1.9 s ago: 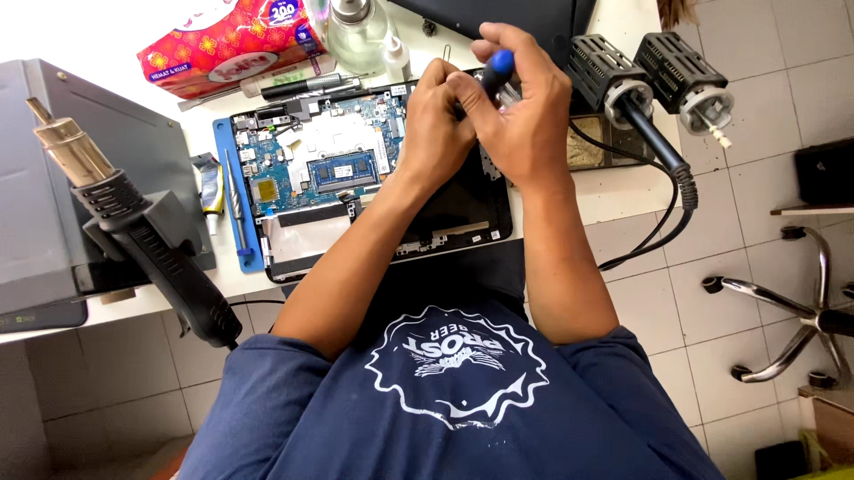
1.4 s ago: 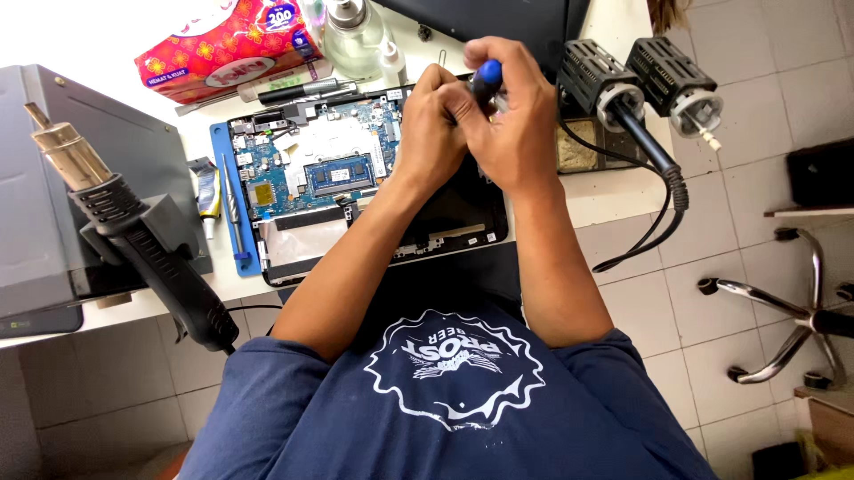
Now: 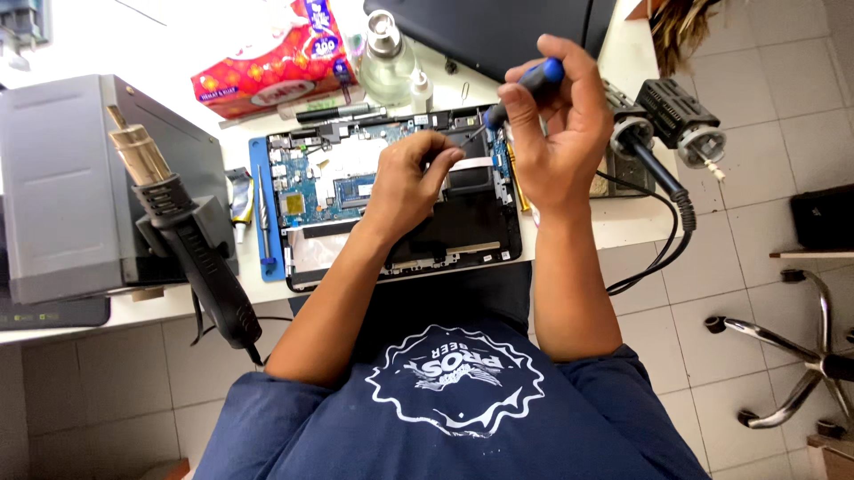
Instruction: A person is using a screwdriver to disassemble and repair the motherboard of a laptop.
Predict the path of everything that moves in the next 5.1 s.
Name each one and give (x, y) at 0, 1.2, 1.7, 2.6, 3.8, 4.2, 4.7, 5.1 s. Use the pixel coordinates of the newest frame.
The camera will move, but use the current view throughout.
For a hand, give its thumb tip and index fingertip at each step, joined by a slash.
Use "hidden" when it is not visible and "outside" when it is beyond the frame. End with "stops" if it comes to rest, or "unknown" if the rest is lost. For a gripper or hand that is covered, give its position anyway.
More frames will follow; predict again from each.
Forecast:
blue and black screwdriver: (518, 96) (412, 177) (440, 167) (448, 174) (484, 159) (501, 164) (561, 144) (504, 159)
black L-shaped laptop battery: (464, 217) (464, 217) (464, 217) (464, 217) (469, 213) (464, 239) (434, 202) (436, 140)
left hand: (458, 150)/(451, 161) (386, 191)/(397, 197) (409, 196)/(412, 191) (430, 266)/(424, 214) (457, 256)/(448, 193) (452, 291)/(443, 206) (420, 264)/(395, 189) (432, 202)/(393, 138)
right hand: (507, 86)/(539, 48) (414, 168)/(427, 121) (440, 156)/(457, 121) (440, 161)/(455, 124) (491, 141)/(509, 106) (511, 146)/(531, 110) (587, 130)/(620, 79) (475, 148)/(488, 138)

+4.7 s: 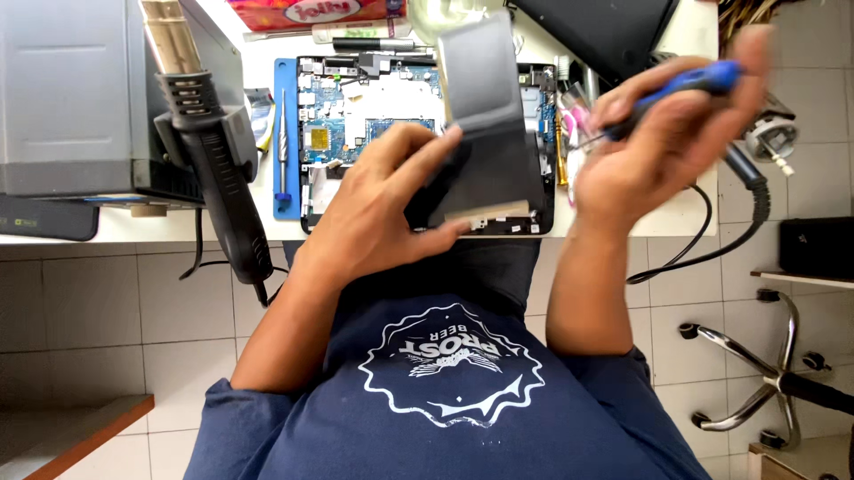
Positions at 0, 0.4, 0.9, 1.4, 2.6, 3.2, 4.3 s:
blue and black screwdriver: (654, 107) (573, 119) (589, 132) (609, 117) (544, 177) (545, 125) (582, 95)
black L-shaped laptop battery: (480, 157) (500, 86) (535, 63) (499, 78) (494, 109) (548, 59) (536, 6)
left hand: (464, 220)/(459, 130) (488, 154)/(469, 69) (407, 137)/(316, 73) (385, 133)/(394, 120) (406, 127)/(416, 134) (447, 100)/(461, 106) (410, 53)/(427, 53)
right hand: (692, 93)/(746, 38) (547, 101)/(559, 94) (595, 91)/(598, 95) (582, 73)/(587, 75) (515, 194)/(529, 102) (512, 118)/(527, 78) (550, 86)/(553, 66)

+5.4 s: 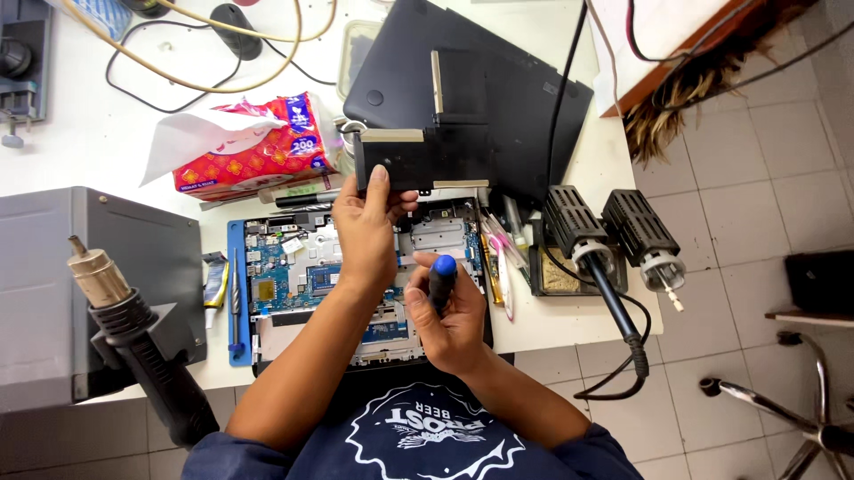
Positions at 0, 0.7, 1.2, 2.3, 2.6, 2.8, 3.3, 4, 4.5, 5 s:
blue and black screwdriver: (440, 288) (438, 305) (440, 323) (485, 203) (486, 198) (489, 196) (476, 188) (444, 226) (396, 285) (386, 285)
black L-shaped laptop battery: (451, 147) (450, 141) (470, 141) (477, 149) stops
left hand: (379, 169)/(389, 174) (410, 192)/(404, 179) (457, 196)/(445, 181) (447, 196)/(452, 188) (453, 195)/(460, 192) (454, 192)/(461, 192) (446, 202)/(448, 191) (276, 301)/(277, 297) (316, 291)/(316, 270) (355, 298)/(355, 294)
right hand: (409, 292)/(413, 257) (407, 307)/(406, 282) (412, 320)/(411, 299) (460, 202)/(456, 186) (462, 198)/(461, 181) (467, 198)/(467, 180) (460, 197)/(462, 175) (444, 237)/(434, 212) (398, 301)/(390, 294) (390, 299)/(383, 291)

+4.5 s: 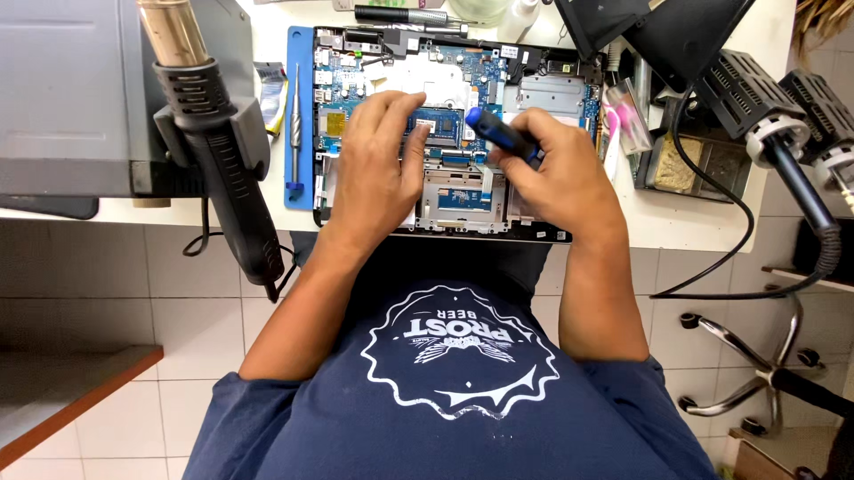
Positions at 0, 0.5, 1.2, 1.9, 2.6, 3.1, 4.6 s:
blue and black screwdriver: (510, 140) (494, 140) (488, 148) (494, 130) (497, 129) (504, 132) (510, 140)
left hand: (423, 125)/(424, 100) (448, 152)/(450, 147) (449, 148)/(440, 159) (460, 161)/(456, 155) (454, 164)/(453, 150) (436, 150)/(440, 149) (452, 180)/(438, 166)
right hand: (507, 161)/(500, 151) (493, 159)/(490, 146) (486, 161)/(488, 145) (486, 146)/(494, 139) (486, 146)/(492, 138) (491, 150)/(500, 143) (485, 162)/(478, 160)

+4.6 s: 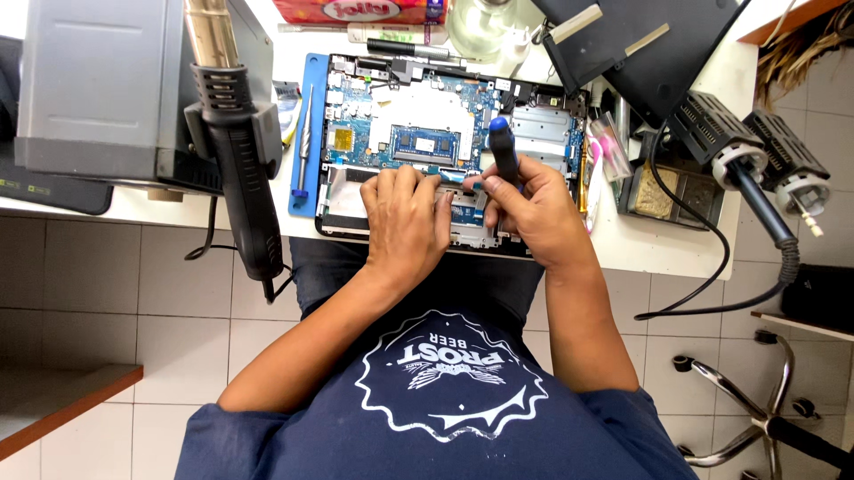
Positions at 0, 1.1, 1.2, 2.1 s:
blue and black screwdriver: (504, 157) (486, 170) (501, 163) (512, 113)
left hand: (451, 195)/(438, 182) (456, 203)/(440, 198) (456, 200)/(441, 201) (465, 211)/(460, 193)
right hand: (482, 177)/(476, 175) (472, 181)/(470, 179) (481, 176)/(481, 172) (480, 130)/(502, 118)

